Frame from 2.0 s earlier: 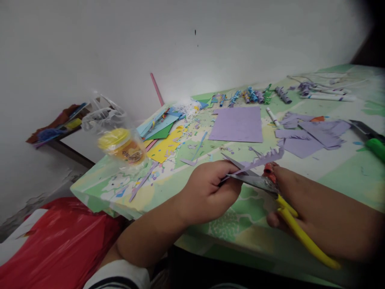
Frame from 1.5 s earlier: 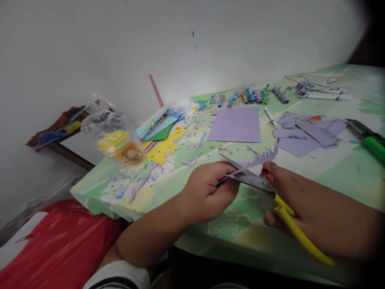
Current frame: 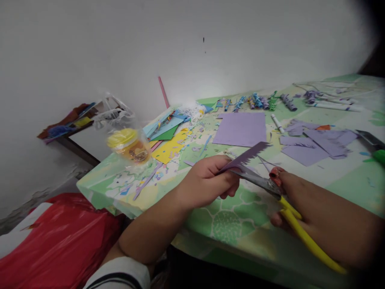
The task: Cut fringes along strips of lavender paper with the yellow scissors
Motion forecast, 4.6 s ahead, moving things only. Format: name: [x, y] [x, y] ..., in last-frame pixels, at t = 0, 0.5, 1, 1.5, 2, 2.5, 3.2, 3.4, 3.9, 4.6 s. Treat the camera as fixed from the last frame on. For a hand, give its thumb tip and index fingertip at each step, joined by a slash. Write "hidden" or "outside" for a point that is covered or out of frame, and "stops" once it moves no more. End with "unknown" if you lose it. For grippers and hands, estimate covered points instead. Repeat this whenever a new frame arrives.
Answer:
fringed lavender paper strip: [242, 159] [251, 168] [252, 168] [250, 165] [244, 160] [246, 163] [248, 170] [250, 167] [247, 163] [246, 165]
left hand: [244, 173]/[233, 185] [246, 182]/[236, 196] [248, 183]/[236, 201] [254, 179]/[246, 190] [242, 176]/[235, 186] [241, 180]/[240, 192] [241, 181]/[238, 195] [242, 182]/[238, 198] [258, 181]/[242, 190] [248, 183]/[244, 192]
right hand: [265, 207]/[260, 181] [268, 212]/[260, 184] [266, 212]/[258, 185] [265, 203]/[261, 187] [268, 205]/[263, 183] [270, 209]/[264, 183] [274, 210]/[264, 186] [271, 207]/[264, 186] [268, 205]/[264, 187] [265, 206]/[263, 191]

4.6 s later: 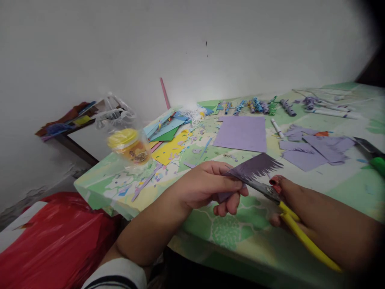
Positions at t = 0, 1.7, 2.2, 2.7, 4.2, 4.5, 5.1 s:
yellow-handled scissors: [280, 203] [288, 208] [292, 213] hidden [286, 201] [287, 197] [287, 206]
fringed lavender paper strip: [248, 169] [262, 167] [270, 180] [266, 179] [251, 171] [248, 159] [255, 172]
left hand: [249, 187]/[245, 196] [239, 177]/[235, 189] [241, 186]/[240, 196] [239, 185]/[239, 196] [246, 188]/[242, 203] [249, 179]/[245, 188] [241, 192]/[247, 202]
right hand: [265, 210]/[262, 195] [273, 224]/[256, 195] [276, 234]/[253, 195] unknown

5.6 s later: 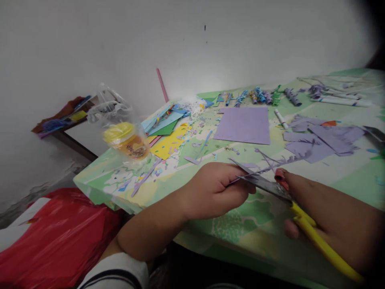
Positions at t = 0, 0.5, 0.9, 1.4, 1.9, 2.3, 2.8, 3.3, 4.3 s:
yellow-handled scissors: [292, 204] [289, 206] [290, 205] [290, 196] [291, 200] [290, 200] [292, 203] [291, 206] [289, 201]
fringed lavender paper strip: [265, 170] [264, 169] [265, 172] [250, 156] [259, 164] [259, 163] [266, 168] [269, 170] [264, 167]
left hand: [245, 189]/[252, 200] [257, 191]/[247, 204] [256, 194]/[243, 207] [240, 180]/[243, 187] [250, 183]/[245, 194] [244, 184]/[244, 195] [247, 189]/[240, 200] [247, 190]/[244, 202] [265, 191]/[250, 201]
right hand: [280, 212]/[268, 185] [272, 210]/[267, 189] [275, 207]/[270, 190] [275, 204]/[267, 183] [275, 211]/[267, 186] [273, 211]/[266, 178] [274, 214]/[265, 183] [274, 216]/[265, 178] [274, 204]/[270, 184]

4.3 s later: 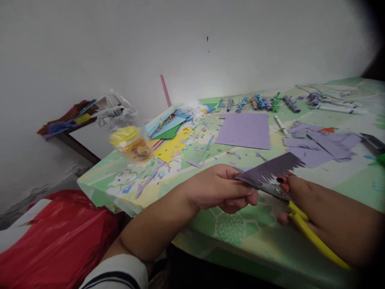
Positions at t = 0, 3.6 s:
fringed lavender paper strip: [265, 170] [279, 176]
left hand: [267, 193]/[252, 203] [245, 190]/[249, 204]

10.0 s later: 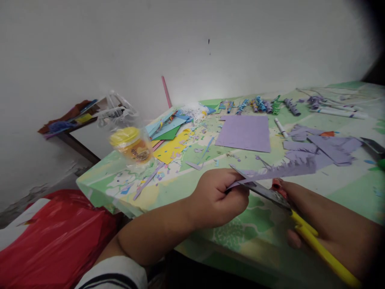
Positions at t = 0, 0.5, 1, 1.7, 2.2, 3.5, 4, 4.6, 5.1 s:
yellow-handled scissors: hidden [293, 213] [293, 213] [291, 205] [291, 209] [295, 216] [295, 213] [294, 205] [292, 209]
fringed lavender paper strip: [271, 174] [272, 175] [272, 174] [267, 164] [253, 153] [271, 173] [271, 170] [255, 154] [267, 169]
left hand: [245, 188]/[245, 202] [244, 188]/[249, 202] [250, 190]/[246, 203] [254, 188]/[238, 199] [239, 174]/[235, 190] [247, 195]/[236, 206] [251, 192]/[235, 205] [245, 172]/[244, 187] [252, 185]/[249, 202]

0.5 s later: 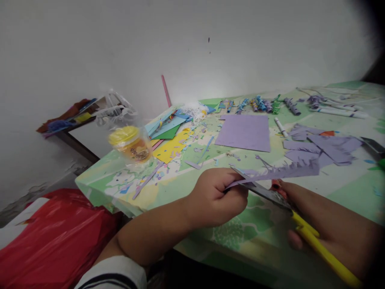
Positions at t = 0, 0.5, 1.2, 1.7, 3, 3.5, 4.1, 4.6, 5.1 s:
yellow-handled scissors: [292, 213] [293, 212] [291, 205] [291, 209] [295, 215] [294, 212] [294, 205] [292, 209] [291, 208]
fringed lavender paper strip: [272, 174] [273, 173] [267, 164] [253, 152] [271, 173] [271, 169] [256, 153] [267, 168] [271, 168]
left hand: [244, 187]/[249, 201] [250, 189]/[246, 202] [254, 187]/[237, 199] [238, 173]/[234, 189] [247, 194]/[236, 205] [251, 191]/[235, 204] [245, 172]/[244, 186] [251, 184]/[249, 201] [255, 187]/[251, 202]
right hand: [277, 229]/[269, 201] [278, 223]/[266, 192] [274, 213]/[271, 199] [280, 222]/[269, 198] [279, 225]/[267, 197] [277, 218]/[272, 200] [276, 212]/[275, 199] [278, 218]/[268, 194] [277, 213]/[270, 195]

